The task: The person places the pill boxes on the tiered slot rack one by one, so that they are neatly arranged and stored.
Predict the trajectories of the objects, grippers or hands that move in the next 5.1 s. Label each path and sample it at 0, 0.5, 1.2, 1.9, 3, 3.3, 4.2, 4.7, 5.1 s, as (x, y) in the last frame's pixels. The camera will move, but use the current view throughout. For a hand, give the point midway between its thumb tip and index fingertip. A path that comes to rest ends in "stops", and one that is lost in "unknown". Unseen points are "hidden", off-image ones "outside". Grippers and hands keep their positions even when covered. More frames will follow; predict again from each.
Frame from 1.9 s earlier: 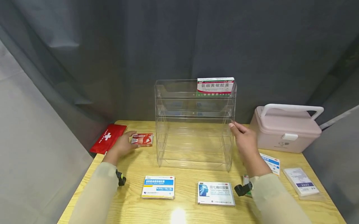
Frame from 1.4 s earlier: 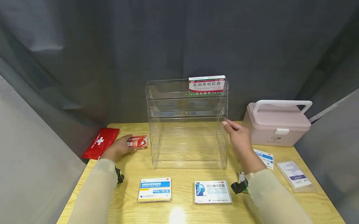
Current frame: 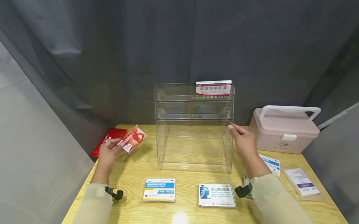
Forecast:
red-orange pill box: (132, 139) (144, 97) (173, 74) (172, 88) (173, 89) stops
left hand: (131, 140) (137, 101) (164, 76) (168, 83) (169, 83) (170, 86) (155, 109) (157, 180) (156, 177)

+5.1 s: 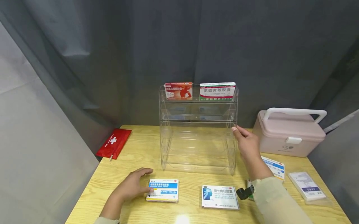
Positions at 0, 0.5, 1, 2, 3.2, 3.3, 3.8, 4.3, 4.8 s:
white, blue and yellow pill box: (163, 190) (163, 190) (163, 191) (176, 153) (182, 108) stops
left hand: (160, 177) (158, 185) (158, 186) (168, 150) (178, 103) (177, 104) (174, 105) (166, 112) (169, 119)

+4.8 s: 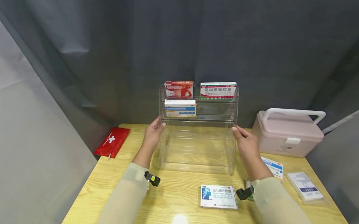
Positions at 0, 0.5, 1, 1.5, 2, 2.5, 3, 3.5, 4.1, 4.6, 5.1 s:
white, blue and yellow pill box: (271, 167) (271, 167) (271, 167) (264, 167) (259, 166) (259, 166) (260, 165) (267, 136) (221, 97) (217, 107) (216, 108)
right hand: (238, 126) (241, 127) (275, 159) (276, 167) (269, 166) (269, 165) (276, 161) (285, 138) (241, 94) (233, 101) (233, 101)

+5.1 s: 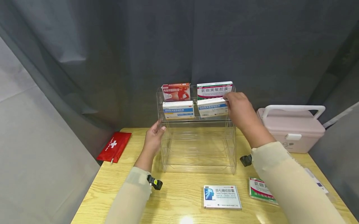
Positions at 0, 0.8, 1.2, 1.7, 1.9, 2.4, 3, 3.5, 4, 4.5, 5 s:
white, red and green pill box: (261, 190) (261, 190) (261, 190) (261, 190) (271, 192) (266, 188) (265, 180) (268, 166) (233, 136) (194, 124) (184, 127)
right hand: (229, 100) (229, 105) (249, 132) (276, 180) (278, 186) (273, 187) (280, 179) (286, 167) (255, 138) (213, 123) (202, 122)

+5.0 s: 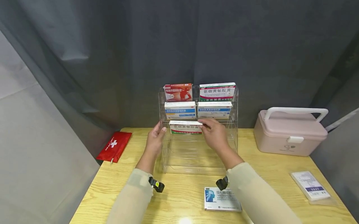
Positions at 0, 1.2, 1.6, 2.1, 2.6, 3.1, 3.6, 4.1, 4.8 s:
white pill box with blue head picture: (222, 199) (222, 199) (222, 199) (222, 199) (222, 200) (218, 179) (218, 122) (218, 121) hidden
right hand: (204, 123) (202, 127) (226, 168) (243, 193) (237, 194) (236, 170) (238, 119) (236, 117) unknown

